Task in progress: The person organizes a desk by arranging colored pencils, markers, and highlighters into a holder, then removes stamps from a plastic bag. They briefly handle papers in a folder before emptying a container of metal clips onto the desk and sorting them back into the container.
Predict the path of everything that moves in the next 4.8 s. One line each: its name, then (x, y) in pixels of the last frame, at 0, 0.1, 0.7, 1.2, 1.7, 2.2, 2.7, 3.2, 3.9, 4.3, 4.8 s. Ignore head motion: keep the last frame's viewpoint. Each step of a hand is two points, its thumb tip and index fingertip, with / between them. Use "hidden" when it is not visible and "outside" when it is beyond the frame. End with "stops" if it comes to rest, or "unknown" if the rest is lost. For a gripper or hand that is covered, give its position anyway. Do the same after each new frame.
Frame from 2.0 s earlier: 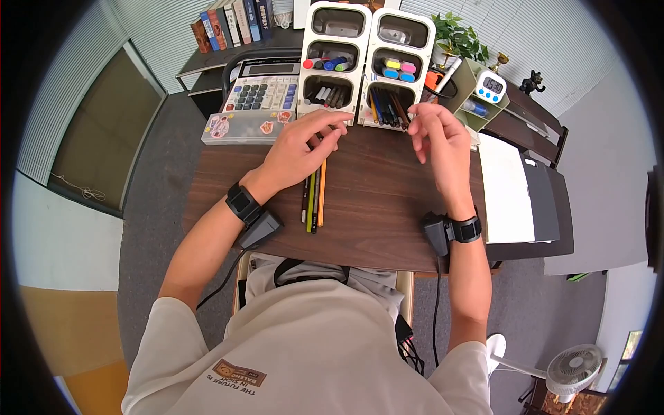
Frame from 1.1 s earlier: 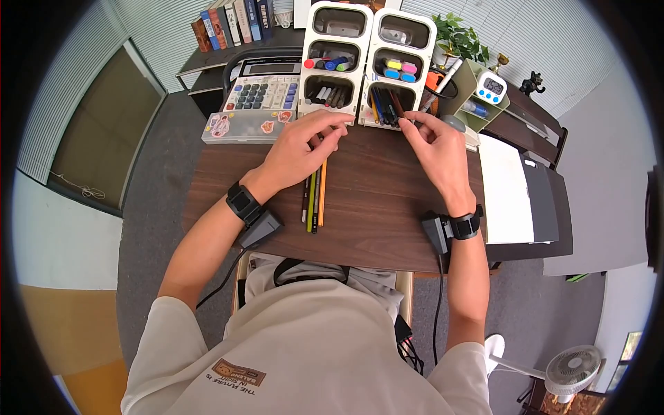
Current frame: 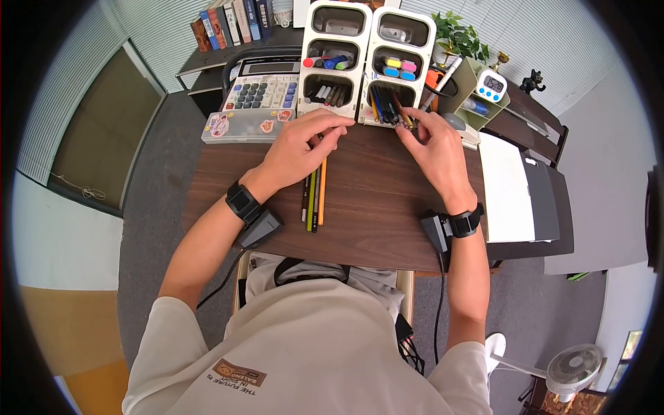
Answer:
orange pencil: (323, 186) (323, 186) (323, 186) (323, 186) (323, 186) (323, 186) (341, 183) (368, 161) (356, 133) (412, 114) (420, 107)
gray pencil with black end: (316, 193) (316, 193) (316, 193) (316, 193) (316, 193) (316, 193) (338, 189) (365, 163) stops
right hand: (401, 132)/(409, 113) (402, 131)/(407, 113) (403, 130)/(407, 113) (408, 131)/(409, 114) (415, 131)/(411, 113) (385, 154)/(372, 135) (341, 203)/(336, 191) (377, 172)/(381, 165) (377, 153)/(364, 139) (431, 137)/(416, 127) (439, 106)/(424, 105)

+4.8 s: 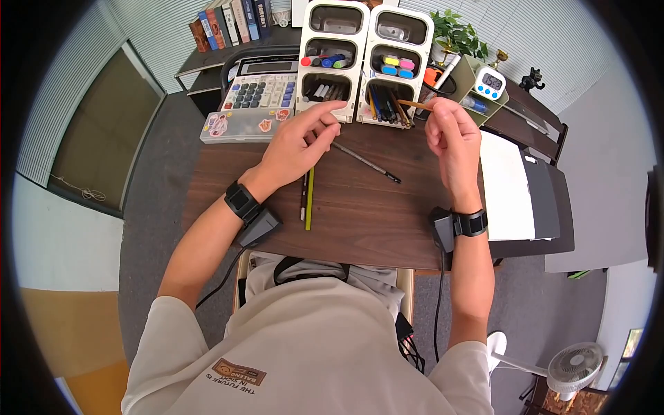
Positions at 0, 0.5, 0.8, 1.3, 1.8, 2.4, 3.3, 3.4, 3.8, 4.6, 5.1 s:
orange pencil: (417, 105) (407, 100) (400, 105) stops
gray pencil with black end: (366, 162) (366, 162) (366, 162) (364, 162) (360, 151) (348, 158) (389, 110) (390, 109) (391, 108) hidden hidden
left hand: (332, 130)/(343, 105) (333, 131)/(345, 108) (333, 131)/(345, 109) (332, 131)/(346, 111) (332, 132)/(349, 117) (327, 131)/(345, 106) (335, 133)/(349, 108) stops
right hand: (437, 104)/(423, 103) (422, 104)/(412, 100) (423, 105)/(413, 100) (377, 174)/(385, 167) (370, 168)/(370, 169) (364, 212)/(346, 185) (389, 138)/(388, 123) (391, 134)/(389, 121) (393, 127)/(390, 116) (389, 138)/(376, 126) (400, 125)/(388, 115)

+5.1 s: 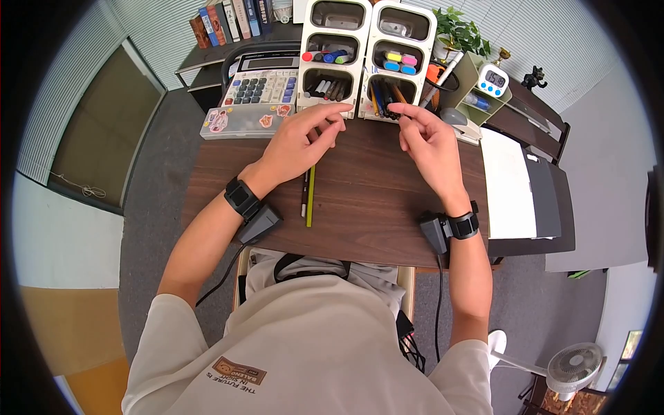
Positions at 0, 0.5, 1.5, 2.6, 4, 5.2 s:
lime green pencil: (310, 188) (310, 188) (315, 185) (362, 152) (403, 101) (396, 98)
dark pencil with white end: (305, 184) (305, 184) (310, 181) (351, 149) (319, 115) (323, 118)
right hand: (402, 121)/(391, 111) (401, 122)/(389, 117) (326, 210)/(309, 199) (370, 167)/(375, 166) (423, 122)/(411, 112) (407, 116)/(398, 105)

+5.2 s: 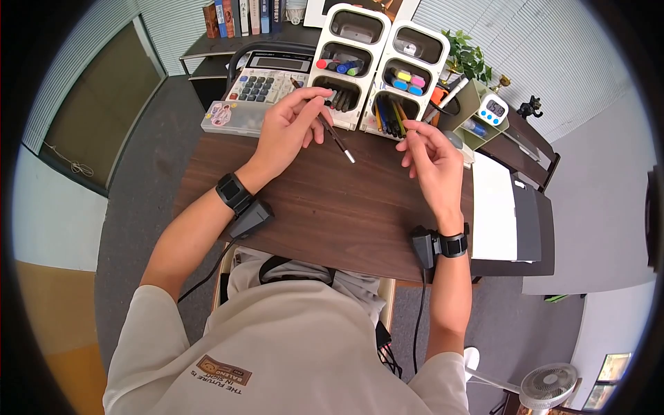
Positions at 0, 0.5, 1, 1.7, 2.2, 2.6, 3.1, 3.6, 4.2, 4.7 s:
dark pencil with white end: (328, 127) (335, 130) (357, 125) (392, 119) (394, 117) hidden hidden hidden hidden hidden
left hand: (319, 101)/(332, 94) (324, 103)/(337, 99) (335, 115)/(350, 107) (336, 115)/(350, 109) (337, 117)/(351, 111) (337, 117)/(351, 111) (338, 119)/(352, 119) (356, 134)/(370, 116) (371, 125)/(384, 118) (382, 136)/(405, 130)
right hand: (410, 136)/(403, 124) (370, 169)/(360, 147) (379, 169)/(362, 151) (410, 140)/(397, 129) (412, 134)/(401, 124) (415, 131)/(404, 121) (376, 154)/(368, 140) (359, 177)/(351, 170) (361, 180)/(352, 172) (361, 182)/(352, 173)

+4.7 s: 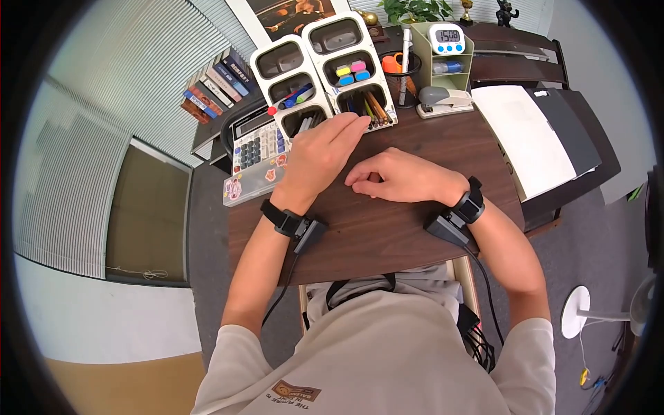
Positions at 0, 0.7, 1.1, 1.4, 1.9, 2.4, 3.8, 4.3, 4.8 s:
left hand: (352, 138)/(364, 120) (350, 136)/(347, 133) (367, 168)/(366, 177) (357, 157)/(365, 152) (354, 157)/(362, 140) (358, 160)/(369, 158) (357, 159)/(368, 154) stops
right hand: (359, 188)/(352, 183) (362, 185)/(356, 182) (368, 165)/(363, 169) (369, 154)/(355, 151) (368, 153)/(355, 138) (365, 160)/(353, 153) (369, 152)/(361, 134) (369, 150)/(363, 135) (373, 146)/(364, 143)

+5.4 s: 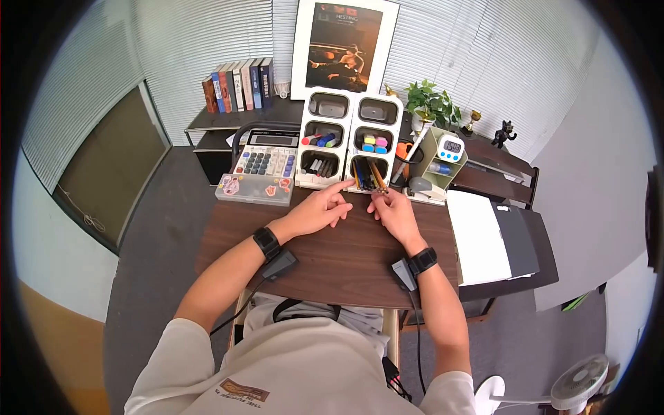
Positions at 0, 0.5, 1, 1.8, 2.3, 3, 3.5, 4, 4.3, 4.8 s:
right hand: (374, 194)/(369, 198) (384, 192)/(383, 179) (381, 191)/(390, 181) (382, 192)/(384, 174) (384, 193)/(382, 177) (388, 185)/(382, 174) (378, 193)/(382, 177) (379, 196)/(382, 180) (379, 196)/(382, 175) (369, 206)/(371, 204)

